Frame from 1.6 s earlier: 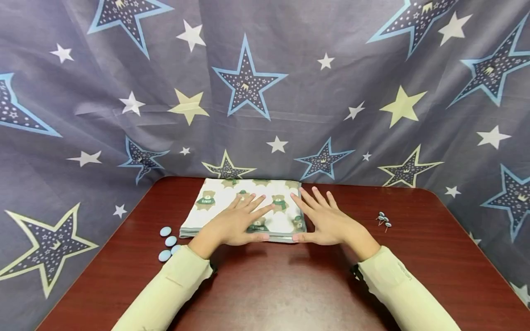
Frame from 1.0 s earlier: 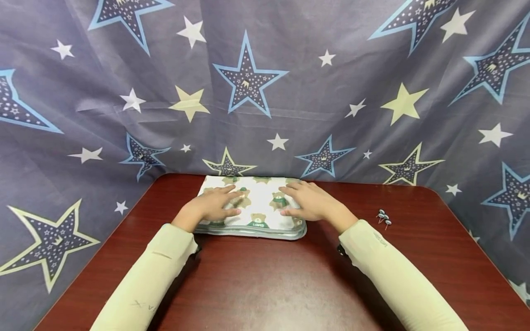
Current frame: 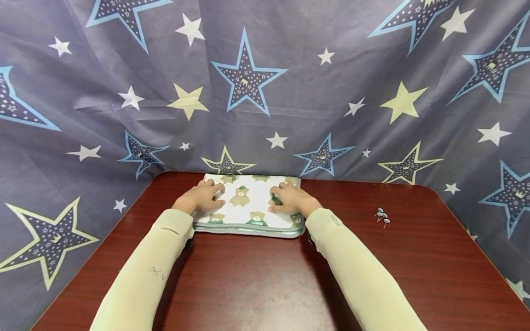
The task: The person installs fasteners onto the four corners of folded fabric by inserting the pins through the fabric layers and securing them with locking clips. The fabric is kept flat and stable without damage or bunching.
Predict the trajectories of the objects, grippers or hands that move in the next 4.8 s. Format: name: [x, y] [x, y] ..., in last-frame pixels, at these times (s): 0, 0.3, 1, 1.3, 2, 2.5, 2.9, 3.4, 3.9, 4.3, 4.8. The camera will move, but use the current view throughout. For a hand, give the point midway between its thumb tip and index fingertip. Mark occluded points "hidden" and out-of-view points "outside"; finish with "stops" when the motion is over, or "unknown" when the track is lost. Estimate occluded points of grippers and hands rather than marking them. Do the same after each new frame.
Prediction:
folded bear-print fabric: [248, 204] [248, 204] [250, 204] [254, 205] [271, 208] [280, 211] [285, 214] [288, 216] [290, 218] stops
left hand: [219, 197] [219, 199] [223, 199] [228, 200] [243, 202] [251, 205] [256, 208] [259, 210] [260, 213] stops
right hand: [264, 202] [263, 204] [264, 205] [268, 205] [285, 207] [295, 211] [300, 214] [305, 215] [308, 217] stops

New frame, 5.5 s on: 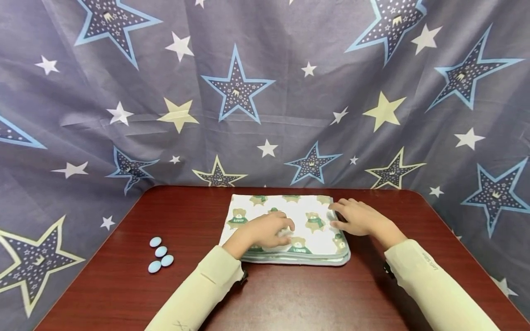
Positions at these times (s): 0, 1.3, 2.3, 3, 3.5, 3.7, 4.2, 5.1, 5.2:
blue-headed fastener pin: hidden hidden hidden [350, 215] [343, 212] [335, 212] [315, 218] hidden hidden
left hand: [285, 234] [294, 247] [293, 244] [297, 244] [297, 243] [296, 239] [295, 227] [292, 215] [292, 216]
right hand: [322, 215] [360, 214] [356, 219] [344, 217] [335, 215] [328, 215] [310, 222] [300, 226] [300, 225]

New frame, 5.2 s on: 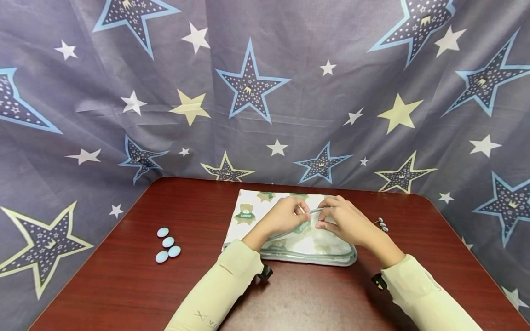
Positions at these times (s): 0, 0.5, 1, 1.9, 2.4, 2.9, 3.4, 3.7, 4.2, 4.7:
left hand: [302, 215] [303, 216] [303, 215] [302, 214] [302, 214] [302, 213] [293, 215] [282, 220] [252, 237] [211, 245]
right hand: [311, 225] [309, 220] [309, 217] [308, 210] stops

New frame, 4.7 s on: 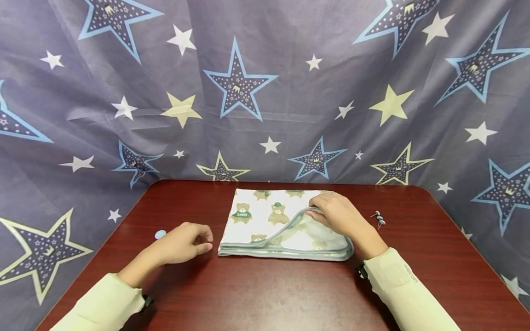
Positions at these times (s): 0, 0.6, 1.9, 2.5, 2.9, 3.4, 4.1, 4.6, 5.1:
round light-blue locking clip: [171, 252] [171, 252] [189, 233] [221, 206] [247, 197] [275, 193] [297, 199] [302, 202] [303, 203]
left hand: [206, 245] [178, 250] [187, 233] [219, 203] [242, 197] [270, 192] [291, 198] [296, 200] [296, 201]

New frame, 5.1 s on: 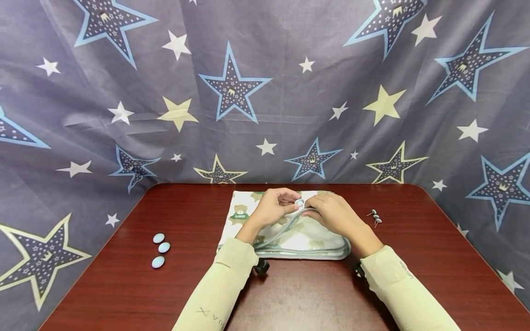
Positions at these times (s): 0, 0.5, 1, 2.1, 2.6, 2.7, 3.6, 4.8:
left hand: [292, 201] [293, 202] [294, 203] [293, 204] [292, 201] [291, 204] [294, 213] [257, 194]
right hand: [297, 211] [297, 210] [297, 210] [297, 209] [298, 210] [299, 210] [301, 212] [338, 202]

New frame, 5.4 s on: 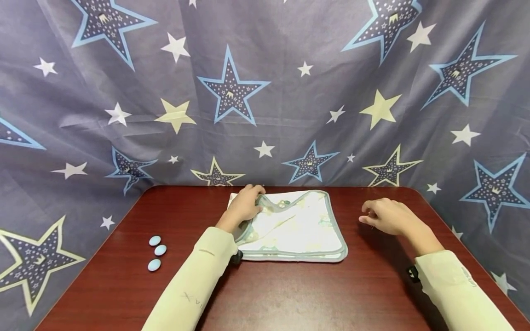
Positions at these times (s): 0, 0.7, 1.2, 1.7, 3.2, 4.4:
blue-headed fastener pin: [369, 215] [369, 215] [369, 218] [369, 219] hidden [330, 206]
left hand: [258, 200] [255, 192] [254, 193] [262, 191] [289, 251] [294, 242]
right hand: [353, 215] [355, 221] [363, 219] [365, 221] [353, 220] [325, 207]

